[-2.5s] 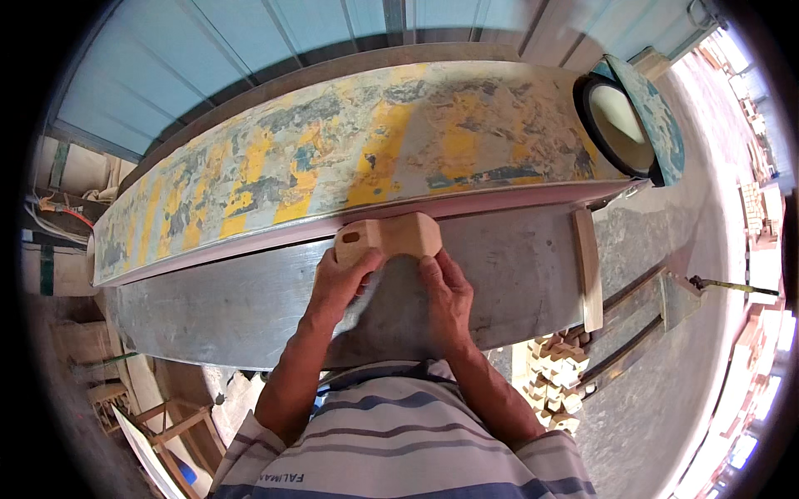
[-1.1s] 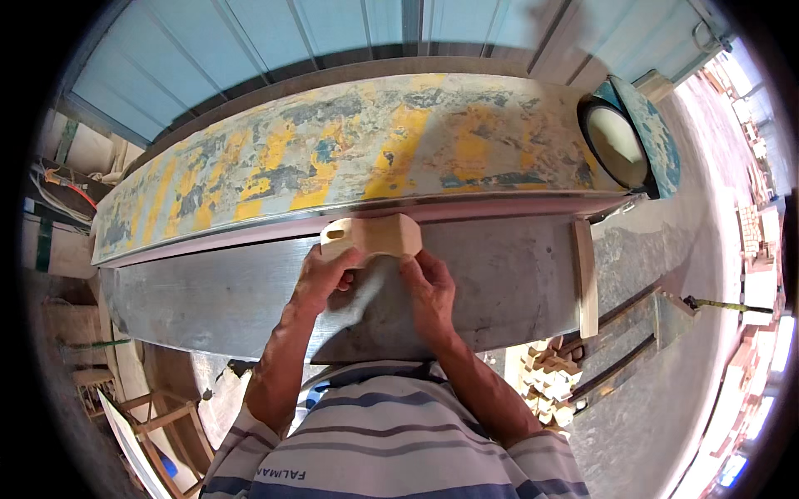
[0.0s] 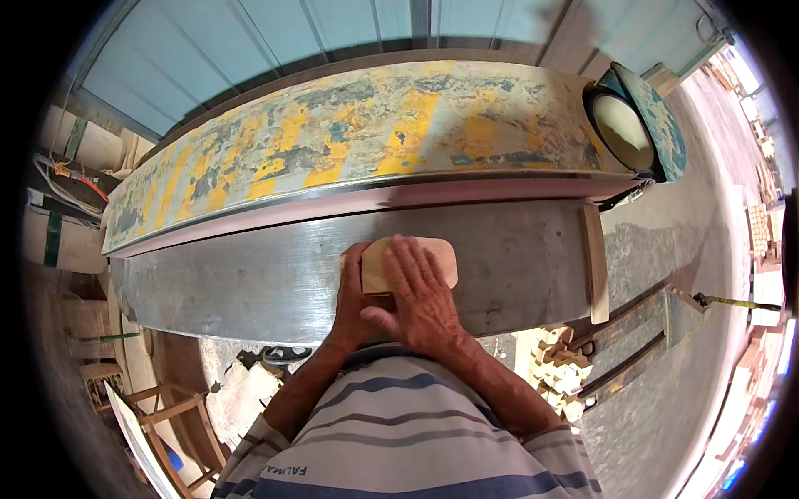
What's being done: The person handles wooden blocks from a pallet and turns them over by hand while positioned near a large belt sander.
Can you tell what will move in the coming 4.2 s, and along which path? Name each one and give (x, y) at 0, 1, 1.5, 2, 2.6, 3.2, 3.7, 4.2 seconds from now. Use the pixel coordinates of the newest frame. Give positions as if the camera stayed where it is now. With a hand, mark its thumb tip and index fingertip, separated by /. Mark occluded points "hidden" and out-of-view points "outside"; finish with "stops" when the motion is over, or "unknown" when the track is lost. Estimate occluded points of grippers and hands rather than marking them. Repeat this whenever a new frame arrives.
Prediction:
curved wooden block with a slot: (408, 264) (412, 256) (417, 226) (400, 221) (434, 215) (414, 216) (429, 217) (438, 221)
left hand: (407, 295)/(372, 245) (405, 270)/(384, 245) (411, 236)/(401, 231) (389, 230)/(381, 229) (423, 228)/(414, 227) (408, 226)/(397, 215) (424, 233)/(410, 221) (435, 242)/(422, 247)
right hand: (370, 312)/(393, 253) (453, 279)/(466, 260) (458, 251)/(455, 248) (441, 241)/(439, 236) (473, 240)/(467, 238) (453, 241)/(450, 239) (468, 237)/(464, 236) (481, 231)/(471, 233)

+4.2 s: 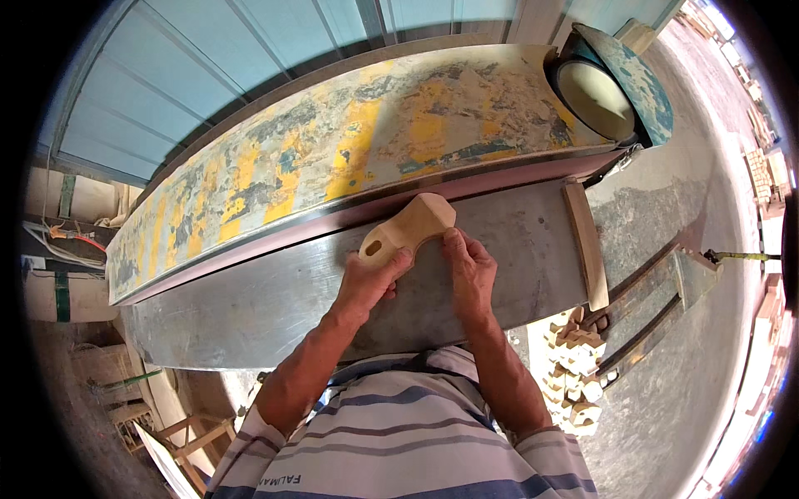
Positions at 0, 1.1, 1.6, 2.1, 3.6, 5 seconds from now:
curved wooden block with a slot: (408, 228) (372, 254) (358, 294) (352, 288) (353, 298) (376, 241)
left hand: (407, 252)/(398, 257) (378, 295)/(331, 273) (354, 319)/(299, 286) (352, 319)/(304, 286) (353, 328)/(308, 294) (366, 258)/(358, 251)
right hand: (453, 232)/(447, 234) (430, 258)/(424, 236) (396, 281)/(406, 247) (417, 282)/(427, 249) (387, 294)/(397, 267) (417, 264)/(422, 254)

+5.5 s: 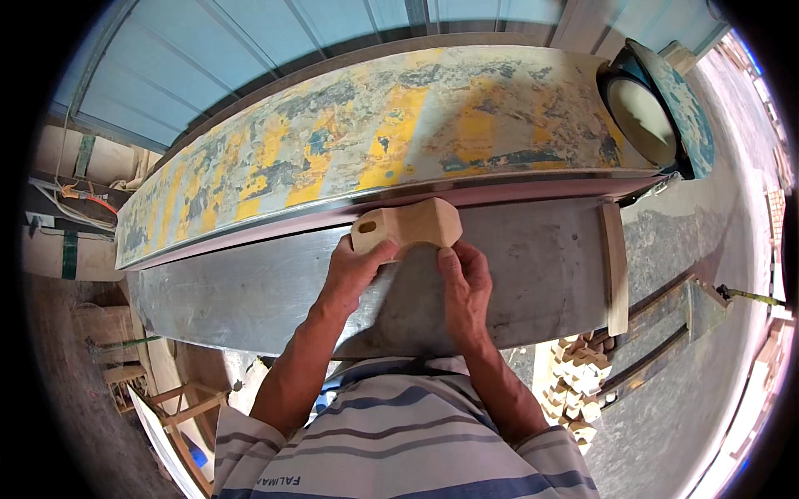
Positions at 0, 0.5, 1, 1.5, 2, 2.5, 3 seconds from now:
curved wooden block with a slot: (407, 226) (421, 233) (383, 252) (368, 297) (362, 293) (377, 290) (390, 314)
left hand: (395, 243)/(384, 235) (419, 258)/(408, 252) (385, 294)/(358, 269) (364, 329)/(306, 285) (362, 326)/(307, 285) (374, 324)/(320, 285) (380, 345)/(356, 288)
right hand: (447, 253)/(452, 245) (469, 241)/(466, 235) (435, 263)/(437, 233) (419, 277)/(414, 248) (398, 317)/(412, 267) (417, 323)/(417, 287) (420, 346)/(422, 279)

